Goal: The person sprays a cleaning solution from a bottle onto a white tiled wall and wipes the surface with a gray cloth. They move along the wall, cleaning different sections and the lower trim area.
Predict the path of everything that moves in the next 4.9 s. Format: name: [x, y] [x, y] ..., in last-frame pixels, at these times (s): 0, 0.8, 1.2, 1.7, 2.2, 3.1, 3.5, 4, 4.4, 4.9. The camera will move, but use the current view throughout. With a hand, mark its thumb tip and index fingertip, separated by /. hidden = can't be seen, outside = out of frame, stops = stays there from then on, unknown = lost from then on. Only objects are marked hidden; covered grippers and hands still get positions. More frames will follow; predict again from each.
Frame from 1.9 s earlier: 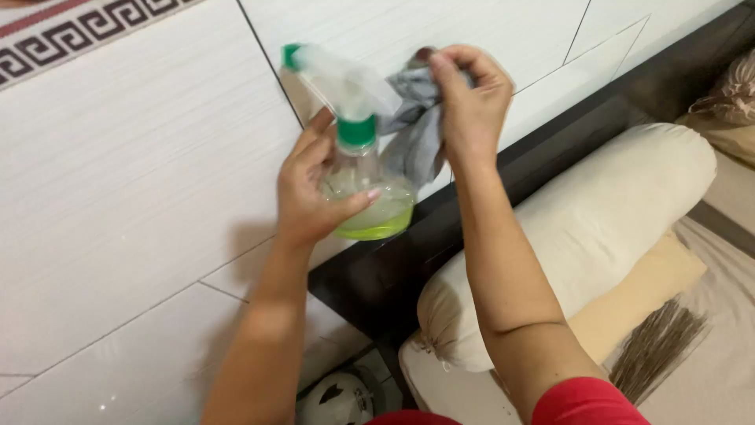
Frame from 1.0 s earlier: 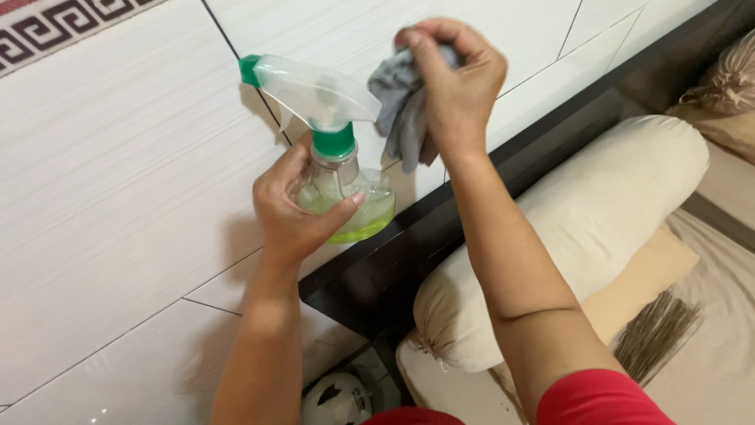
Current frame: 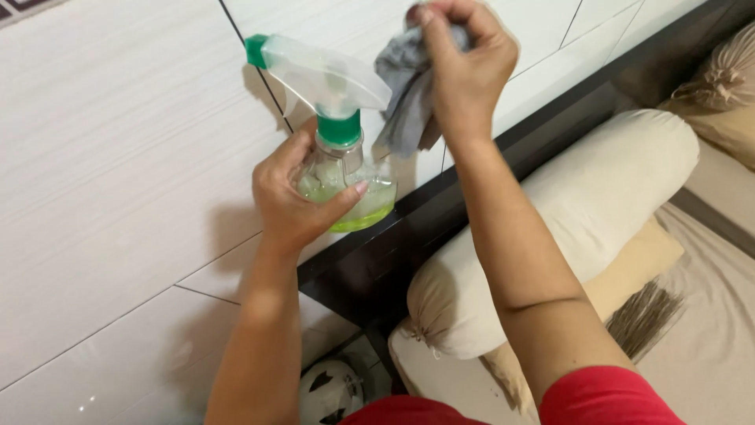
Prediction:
clear spray bottle with green nozzle: [340, 149] [342, 149] [347, 136] [346, 134] [349, 137] stops
gray cloth: [408, 89] [440, 72] [445, 57] [449, 55] [445, 59] [435, 80] [435, 78] [438, 73] [432, 76] [438, 67]
left hand: [362, 180]/[333, 121] [363, 181]/[336, 131] [368, 166]/[325, 106] [369, 163]/[327, 105] [371, 166]/[328, 108] stops
right hand: [422, 14]/[420, 11] outside outside outside outside [458, 3]/outside outside outside outside outside

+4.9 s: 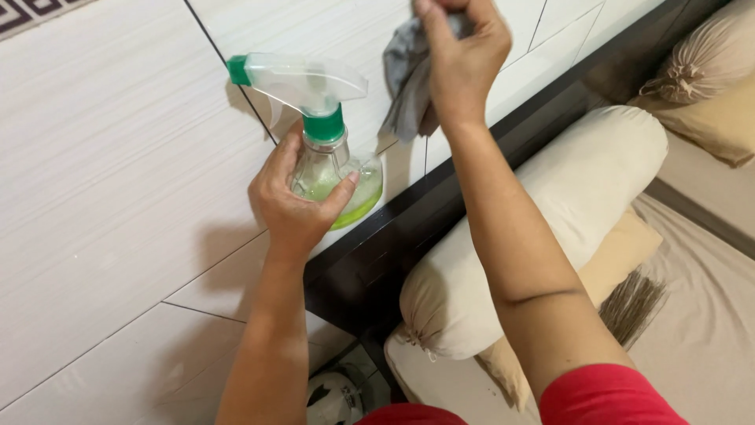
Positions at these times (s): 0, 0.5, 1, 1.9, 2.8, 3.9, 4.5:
gray cloth: [408, 76] [407, 74] [404, 78] [409, 75] [405, 75] [381, 74] [377, 65]
right hand: [422, 4]/[428, 8] outside [414, 6]/[421, 5] [420, 2]/[426, 1] [416, 3]/[417, 6] outside outside/[386, 2]

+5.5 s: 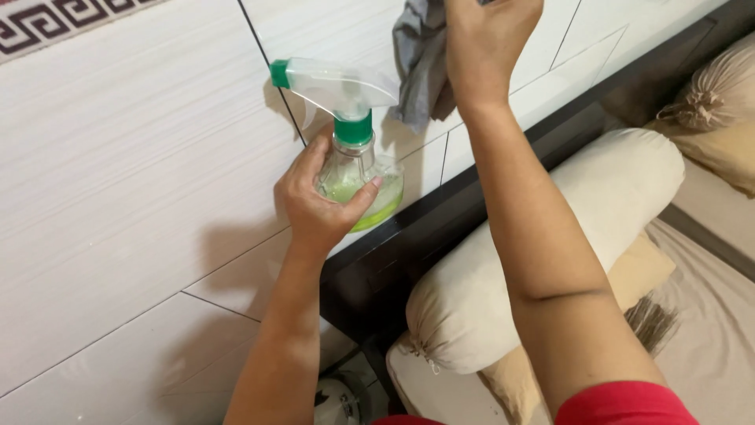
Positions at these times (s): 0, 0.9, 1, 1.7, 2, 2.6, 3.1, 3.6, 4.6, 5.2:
clear spray bottle with green nozzle: [355, 151] [356, 149] [355, 149] [361, 148] [348, 148] [326, 227] [334, 224] [321, 234] stops
gray cloth: [421, 61] [410, 54] [409, 53] [396, 119] [406, 162] [406, 175] [370, 207] [354, 213] [385, 183] [394, 180]
left hand: [381, 178]/[339, 136] [381, 178]/[339, 131] [379, 179]/[341, 135] [382, 177]/[340, 130] [385, 173]/[343, 133] [353, 240]/[313, 208] [365, 233]/[318, 207] [350, 241]/[299, 216] [352, 245]/[303, 220] [348, 239]/[303, 216]

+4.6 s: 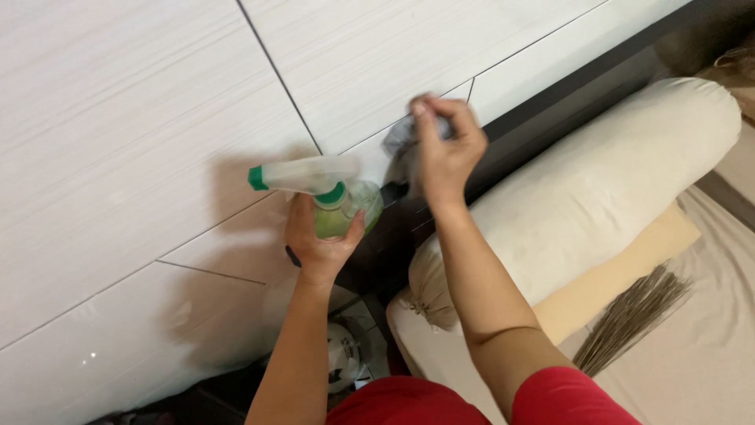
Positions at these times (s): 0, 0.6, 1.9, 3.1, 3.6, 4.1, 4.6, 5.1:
clear spray bottle with green nozzle: [334, 199] [332, 194] [379, 171] [391, 177] [389, 174] [382, 182] stops
gray cloth: [403, 144] [413, 142] [420, 130] [408, 90] [389, 98] [489, 62] [486, 63] [479, 66]
left hand: [363, 208]/[313, 178] [359, 201]/[313, 174] [404, 184]/[363, 153] [411, 189]/[370, 157] [410, 188]/[368, 155] [404, 193]/[366, 157] stops
right hand: [411, 102]/[420, 101] [427, 93]/[433, 89] [422, 77]/[432, 75] [403, 45]/[414, 41] [381, 58]/[389, 54] outside outside outside

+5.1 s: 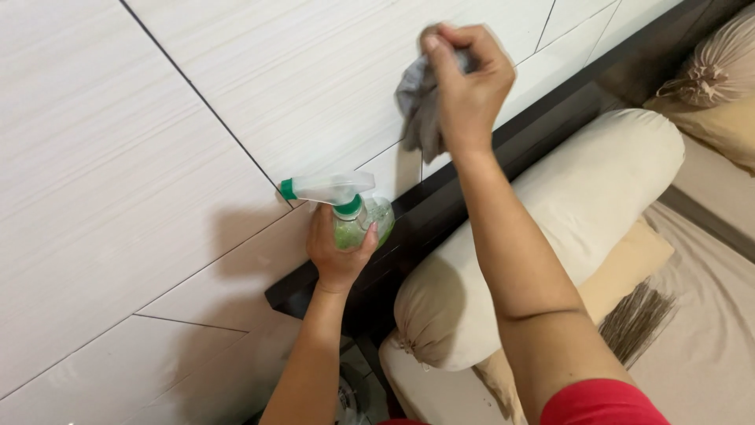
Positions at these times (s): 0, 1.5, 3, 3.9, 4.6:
gray cloth: [420, 104] [410, 81] [403, 87] [408, 85] [421, 79]
right hand: [430, 42]/[434, 34] [413, 5]/[417, 5] [401, 7]/[413, 11] [409, 7]/[414, 6] outside/[424, 17]

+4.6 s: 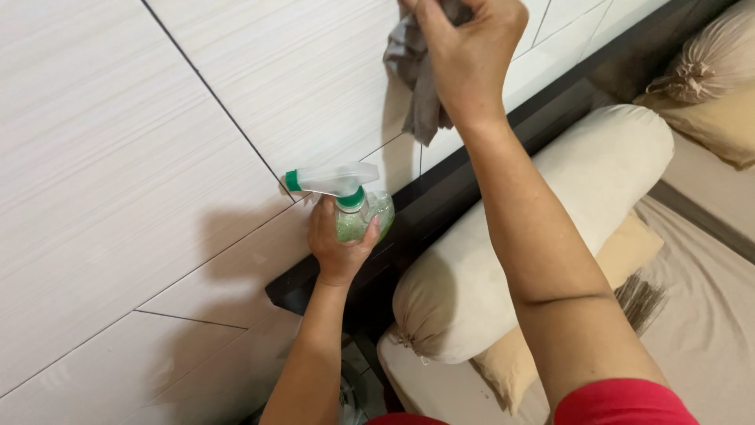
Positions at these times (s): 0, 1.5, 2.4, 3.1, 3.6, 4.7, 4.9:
clear spray bottle with green nozzle: [353, 205] [373, 198] [410, 109] [408, 107] [369, 177] [354, 180] [356, 180]
gray cloth: [416, 71] [462, 192] [446, 154] [443, 155] [445, 161] [482, 76] [480, 76]
left hand: [373, 214]/[332, 190] [393, 219]/[353, 172] [412, 127]/[409, 85] [418, 131]/[407, 85] [389, 182]/[364, 160] [377, 184]/[346, 166] [378, 185]/[348, 164]
right hand: outside/[419, 9] [425, 138]/[434, 138] [399, 112]/[399, 90] [408, 114]/[408, 98] [454, 108]/[460, 100] [495, 23]/[499, 20] [492, 23]/[496, 23]

